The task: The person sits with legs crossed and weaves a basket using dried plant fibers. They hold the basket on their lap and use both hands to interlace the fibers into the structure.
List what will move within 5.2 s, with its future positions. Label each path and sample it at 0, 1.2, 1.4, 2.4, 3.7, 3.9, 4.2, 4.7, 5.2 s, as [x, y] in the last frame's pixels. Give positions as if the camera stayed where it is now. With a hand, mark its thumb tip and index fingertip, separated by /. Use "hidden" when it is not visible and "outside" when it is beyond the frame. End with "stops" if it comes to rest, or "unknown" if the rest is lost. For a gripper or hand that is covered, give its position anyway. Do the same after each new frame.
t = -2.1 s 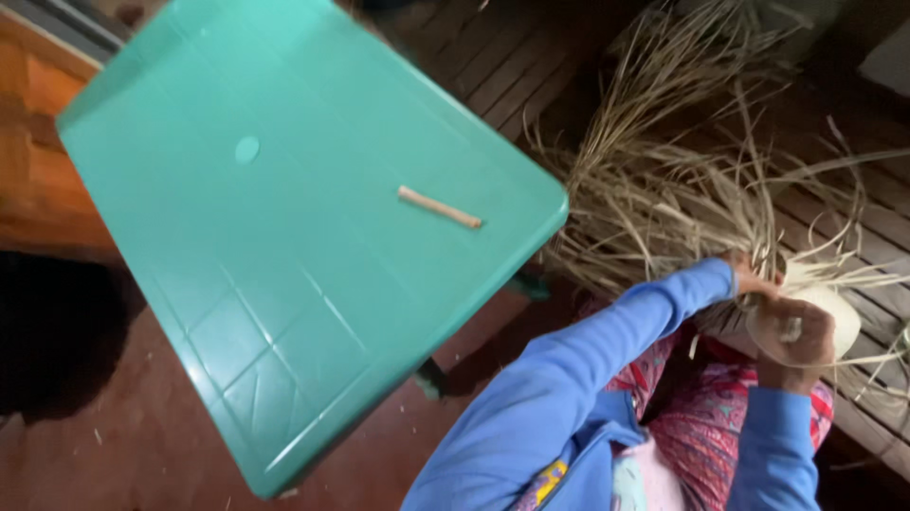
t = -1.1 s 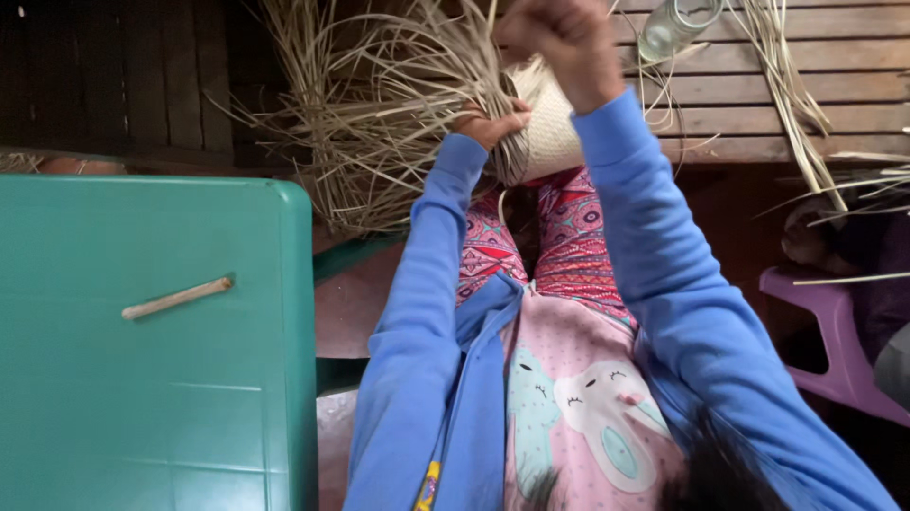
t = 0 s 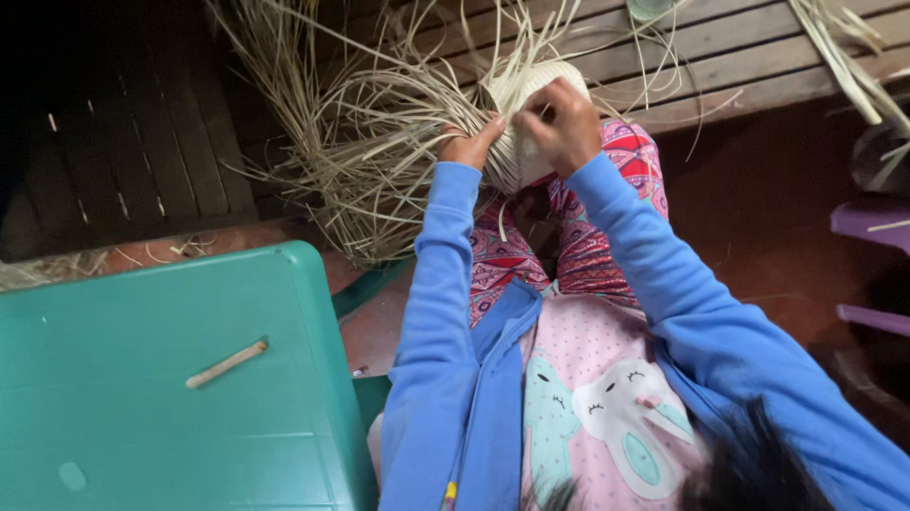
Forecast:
left hand: [502, 121]/[466, 120] [503, 125]/[492, 113] [502, 123]/[489, 115] [502, 121]/[489, 122] [495, 118]/[480, 116] [501, 117]/[468, 117] [496, 117]/[482, 111] [499, 119]/[477, 101] [503, 116]/[491, 109]
right hand: [519, 112]/[530, 110] [494, 109]/[496, 90] [493, 100]/[505, 94] [531, 102]/[533, 100] [504, 119]/[516, 117] [496, 138]/[497, 140] [502, 106]/[503, 108] [501, 97]/[497, 91] [507, 117]/[517, 102]

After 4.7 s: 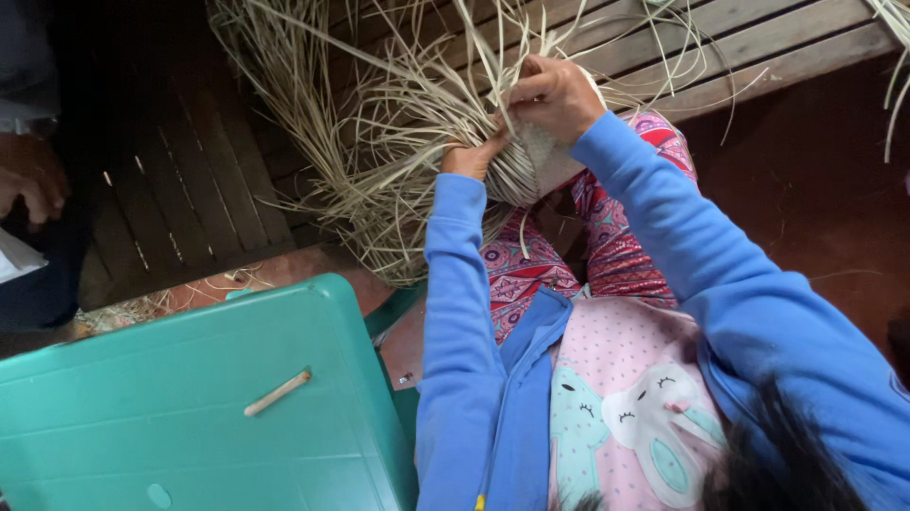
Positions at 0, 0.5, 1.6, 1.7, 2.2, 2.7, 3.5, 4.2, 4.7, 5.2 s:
left hand: [510, 130]/[488, 112] [514, 127]/[501, 120] [510, 120]/[492, 141] [512, 119]/[492, 154] [511, 117]/[499, 127] [512, 117]/[491, 122] [516, 116]/[505, 109] [517, 118]/[490, 120] [511, 110]/[483, 123] [504, 103]/[487, 112]
right hand: [510, 107]/[506, 103] [517, 130]/[526, 113] [507, 144]/[510, 137] [525, 110]/[525, 110] [521, 122]/[520, 111] [535, 78]/[542, 81] [511, 103]/[531, 94] [499, 97]/[503, 85] [525, 88]/[539, 90] [509, 96]/[527, 91]

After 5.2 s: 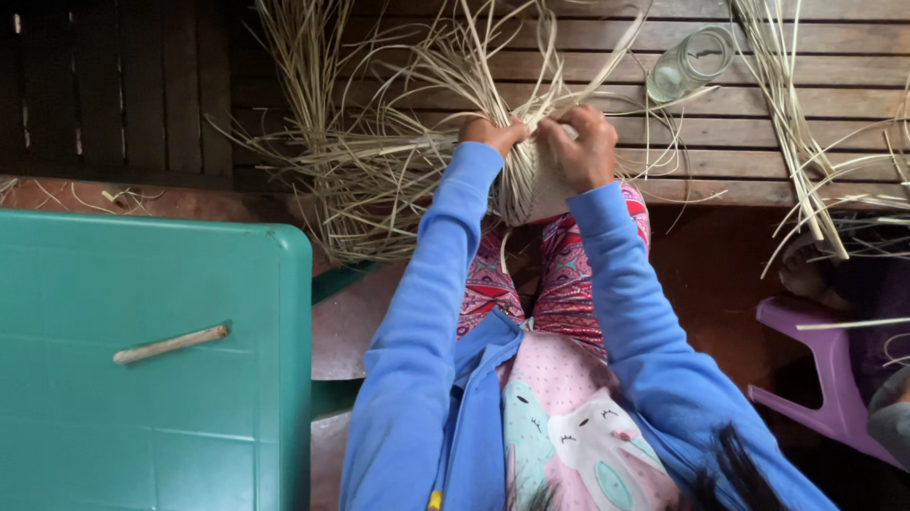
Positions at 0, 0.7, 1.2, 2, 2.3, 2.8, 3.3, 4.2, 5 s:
right hand: [536, 120]/[552, 122] [528, 131]/[543, 137] [517, 114]/[527, 101] [530, 113]/[549, 121] [533, 119]/[541, 117] [520, 105]/[528, 99] [530, 123]/[547, 121] [527, 135]/[534, 127] [535, 114]/[541, 108]

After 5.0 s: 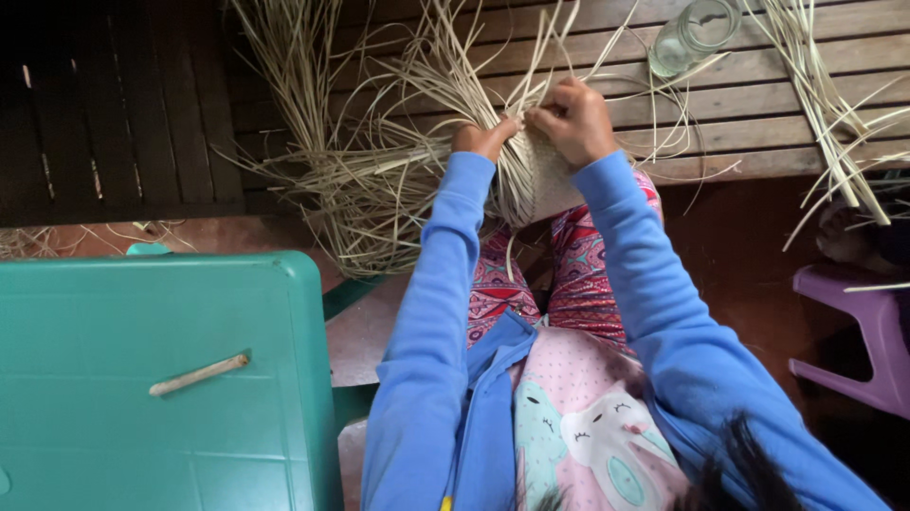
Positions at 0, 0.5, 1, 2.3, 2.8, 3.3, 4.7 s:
left hand: [520, 120]/[495, 147] [512, 117]/[485, 124] [520, 119]/[489, 123] [515, 116]/[478, 120] [516, 118]/[484, 130] [519, 121]/[497, 122] [513, 122]/[507, 117]
right hand: [527, 112]/[533, 106] [560, 153]/[556, 100] [529, 186]/[550, 134] [527, 223]/[547, 148] [514, 126]/[544, 117] [528, 232]/[546, 131] [522, 203]/[547, 129]

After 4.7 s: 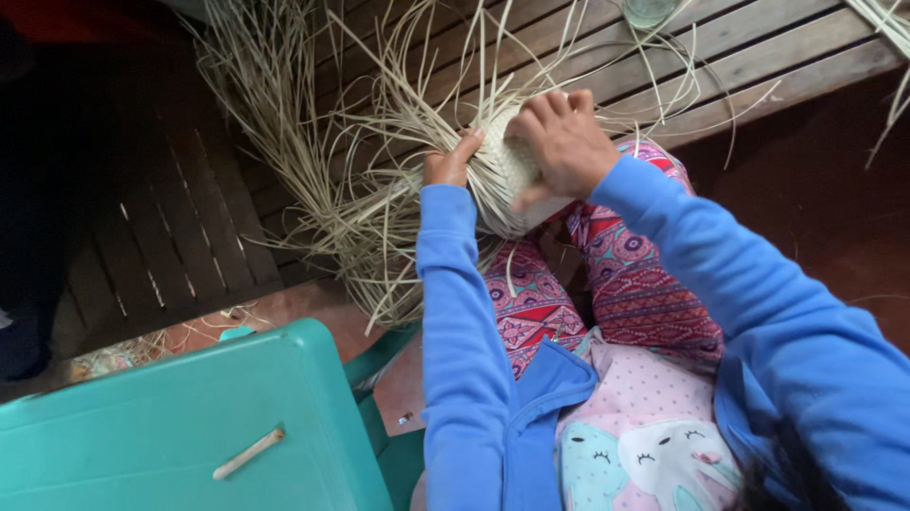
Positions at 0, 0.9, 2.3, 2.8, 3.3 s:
left hand: [482, 135]/[477, 131] [314, 155]/[317, 159] unknown
right hand: [508, 215]/[516, 132] [585, 130]/[589, 114] [515, 245]/[504, 132] [487, 175]/[511, 135] [514, 193]/[507, 128]

